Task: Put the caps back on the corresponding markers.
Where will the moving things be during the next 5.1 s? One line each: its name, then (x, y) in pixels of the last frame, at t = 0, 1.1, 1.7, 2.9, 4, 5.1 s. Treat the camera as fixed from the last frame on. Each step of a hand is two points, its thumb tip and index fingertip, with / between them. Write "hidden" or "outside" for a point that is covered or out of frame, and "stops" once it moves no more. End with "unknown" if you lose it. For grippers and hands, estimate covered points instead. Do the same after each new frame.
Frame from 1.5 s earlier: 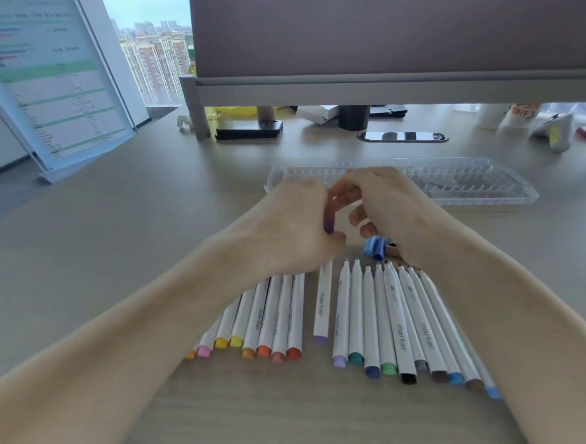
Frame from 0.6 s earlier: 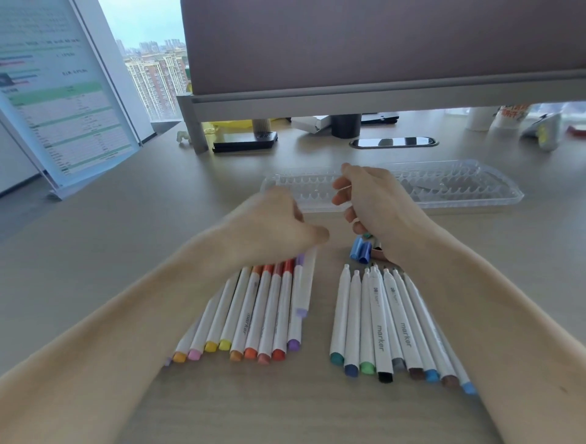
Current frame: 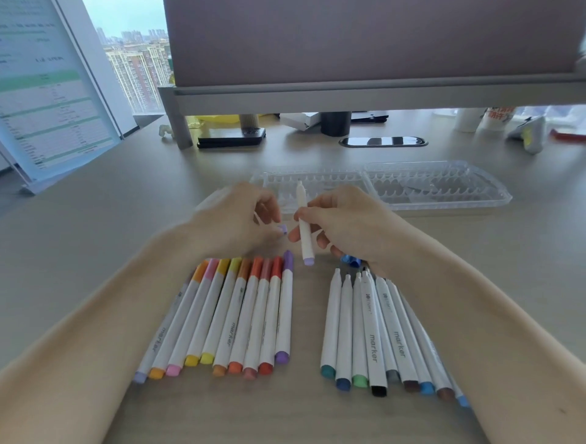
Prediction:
lavender marker: (305, 224) (287, 245) (294, 238) (307, 309) (314, 326) (314, 326)
lavender cap: (283, 229) (277, 194) (285, 194) (303, 260) hidden hidden
teal marker: (332, 323) (332, 323) (332, 323) (332, 323) (320, 311) (391, 221)
left hand: (289, 227)/(282, 226) (278, 176)/(282, 181) (287, 180)/(287, 180) (322, 265)/(305, 253) (338, 259)/(304, 272) (358, 239)/(361, 236)
right hand: (299, 210)/(294, 229) (282, 228)/(280, 248) (289, 209)/(290, 237) (352, 322)/(364, 301) (368, 200)/(368, 232) (381, 203)/(373, 224)

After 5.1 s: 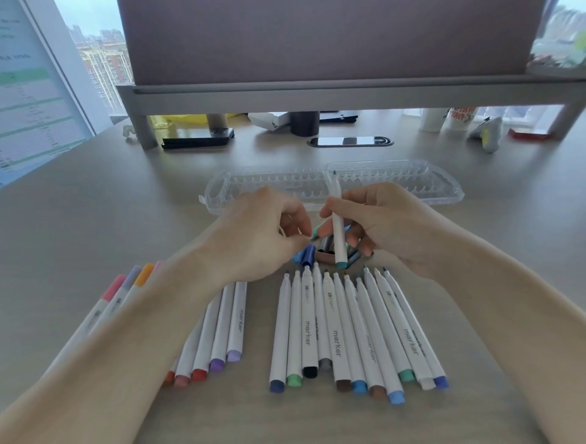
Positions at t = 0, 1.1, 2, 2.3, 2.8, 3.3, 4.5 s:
teal marker: (338, 220) (367, 206) (382, 205) (381, 205) (381, 207) (348, 210) (322, 213)
teal cap: hidden hidden hidden (351, 228) (360, 226) (290, 190) (303, 195)
left hand: (309, 238)/(311, 235) (331, 235)/(331, 234) (365, 237)/(362, 223) (368, 238)/(360, 224) (366, 237)/(364, 222) (289, 197)/(290, 180) (291, 190)/(294, 181)
right hand: (330, 202)/(323, 223) (361, 175)/(348, 203) (377, 177)/(363, 203) (376, 177)/(362, 203) (374, 178)/(362, 205) (331, 191)/(333, 214) (311, 206)/(323, 234)

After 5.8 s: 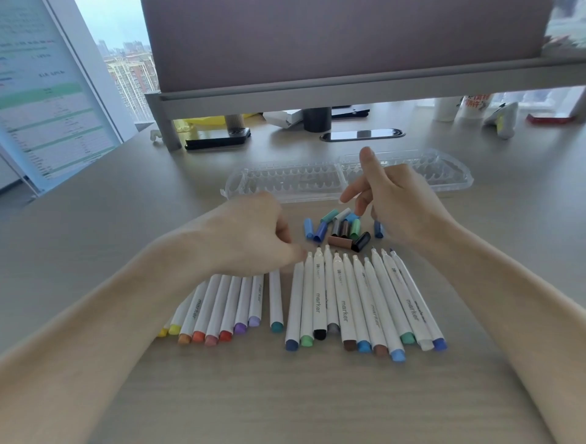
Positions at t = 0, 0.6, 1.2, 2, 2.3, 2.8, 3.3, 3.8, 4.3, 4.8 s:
navy marker: (296, 304) (291, 286) (351, 203) (353, 205) (339, 216) (352, 189) (358, 184) (386, 194) (403, 186) (351, 205)
navy cap: (378, 230) (378, 230) (378, 230) (378, 230) (378, 230) (378, 230) (378, 230) (378, 230) (387, 222) (295, 161)
royal blue cap: (320, 232) (320, 232) (320, 232) (317, 196) (309, 169) (325, 197) (343, 229) (323, 229) stops
left hand: (307, 247)/(283, 259) (315, 237)/(282, 250) (334, 183)/(320, 199) (321, 185)/(323, 191) (309, 154)/(312, 148) (326, 185)/(329, 180) (344, 218)/(344, 213) (347, 209)/(336, 208) (391, 222)/(370, 220) (285, 161)/(295, 163)
right hand: (366, 146)/(343, 203) (361, 146)/(339, 204) (344, 188)/(335, 212) (349, 180)/(335, 204) (336, 193)/(322, 213) (351, 166)/(332, 182) (357, 159)/(337, 175) (386, 174)/(371, 188) (407, 168)/(388, 179) (333, 180)/(320, 201)

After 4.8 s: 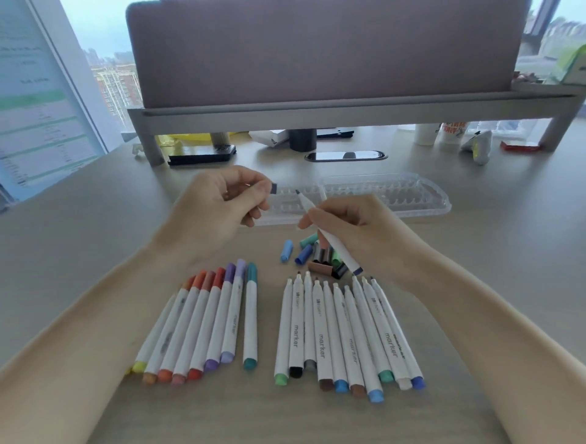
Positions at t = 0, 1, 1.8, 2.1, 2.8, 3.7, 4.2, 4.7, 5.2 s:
navy marker: (329, 233) (312, 246) (264, 318) (254, 322) (250, 332) stops
navy cap: (272, 188) (284, 221) (256, 275) stops
light green marker: (285, 331) (285, 331) (285, 331) (285, 331) (274, 332) (330, 236) (365, 224) (326, 244) (295, 264)
light green cap: (336, 257) (336, 257) (336, 257) (336, 257) (336, 257) hidden hidden (288, 201) (284, 207)
left hand: (263, 186)/(273, 188) (276, 206)/(294, 212) (286, 247)/(275, 245) (274, 278)/(269, 274) (293, 274)/(257, 277) (337, 193)/(316, 218) (336, 248)/(322, 247) (293, 189)/(290, 205) (280, 192)/(286, 210)
right hand: (311, 207)/(298, 228) (295, 228)/(287, 251) (338, 177)/(313, 216) (342, 175)/(315, 217) (344, 174)/(317, 219) (333, 190)/(307, 225) (360, 193)/(343, 211) (318, 208)/(304, 232) (291, 240)/(282, 260)

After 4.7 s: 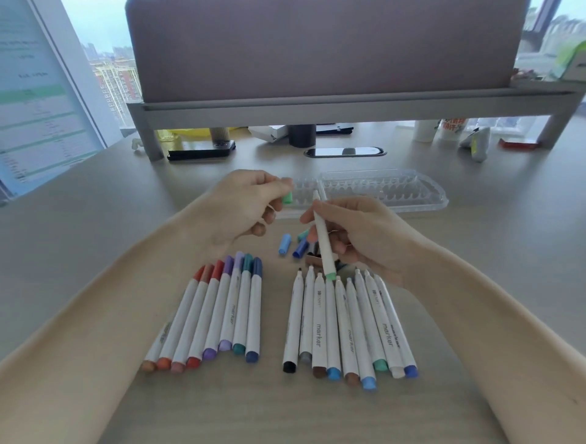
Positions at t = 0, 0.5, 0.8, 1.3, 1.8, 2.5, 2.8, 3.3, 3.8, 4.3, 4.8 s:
light green marker: (323, 236) (296, 254) (301, 254) (304, 255) (250, 274) (263, 321) stops
light green cap: (287, 195) (281, 201) (288, 211) (289, 211) (272, 225) (269, 243) (268, 251) (267, 264) stops
black marker: (294, 320) (294, 320) (294, 320) (294, 320) (294, 320) (294, 320) (290, 327) (318, 233) (363, 209) (321, 231) (300, 250)
black cap: (336, 264) (336, 264) (336, 264) (336, 264) (336, 264) (336, 264) (336, 264) (336, 264) (346, 259) (268, 188) (279, 197)
left hand: (292, 183)/(289, 200) (279, 186)/(285, 204) (285, 199)/(293, 217) (286, 194)/(290, 202) (284, 208)/(277, 212) (301, 268)/(277, 276) (303, 272)/(276, 281) (320, 177)/(309, 203) (347, 259)/(341, 253) (267, 179)/(274, 168) (273, 178)/(276, 177)
right hand: (316, 203)/(303, 226) (290, 233)/(281, 253) (295, 227)/(282, 247) (295, 227)/(286, 248) (315, 190)/(299, 226) (348, 177)/(324, 210) (347, 177)/(324, 212) (311, 191)/(293, 228) (353, 189)/(341, 203) (311, 201)/(299, 232) (295, 218)/(285, 249)

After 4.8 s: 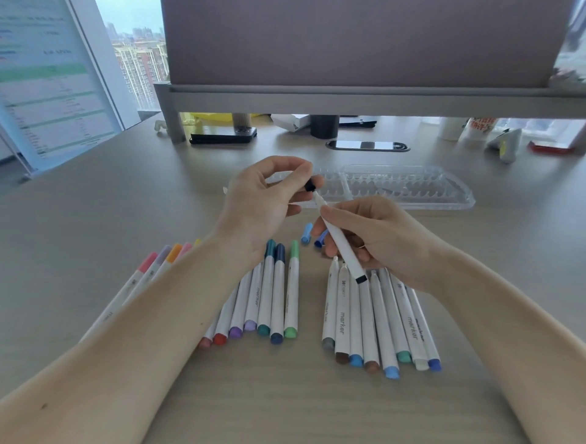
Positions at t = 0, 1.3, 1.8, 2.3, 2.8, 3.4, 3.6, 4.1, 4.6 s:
black marker: (339, 236) (319, 295) (312, 296) stops
black cap: (309, 185) hidden hidden hidden (299, 249) stops
gray marker: (331, 304) (331, 304) (331, 304) (321, 304) (354, 205) (370, 202) (371, 201) (336, 237) (335, 242)
gray cap: (335, 237) (335, 237) (335, 237) (335, 237) (335, 237) (336, 215) (336, 207) (301, 169) (312, 173)
left hand: (305, 166)/(307, 164) (335, 245)/(312, 235) (341, 257)/(325, 261) (338, 268)/(310, 273) (351, 180)/(347, 192) (338, 238)/(323, 233) (335, 212)/(324, 221) (303, 174)/(299, 158) (314, 172)/(314, 167)
right hand: (325, 207)/(313, 237) (375, 166)/(350, 204) (379, 167)/(352, 205) (380, 166)/(353, 203) (352, 188)/(332, 210) (363, 192)/(349, 209) (368, 187)/(349, 209) (330, 213)/(316, 240) (324, 218)/(316, 249)

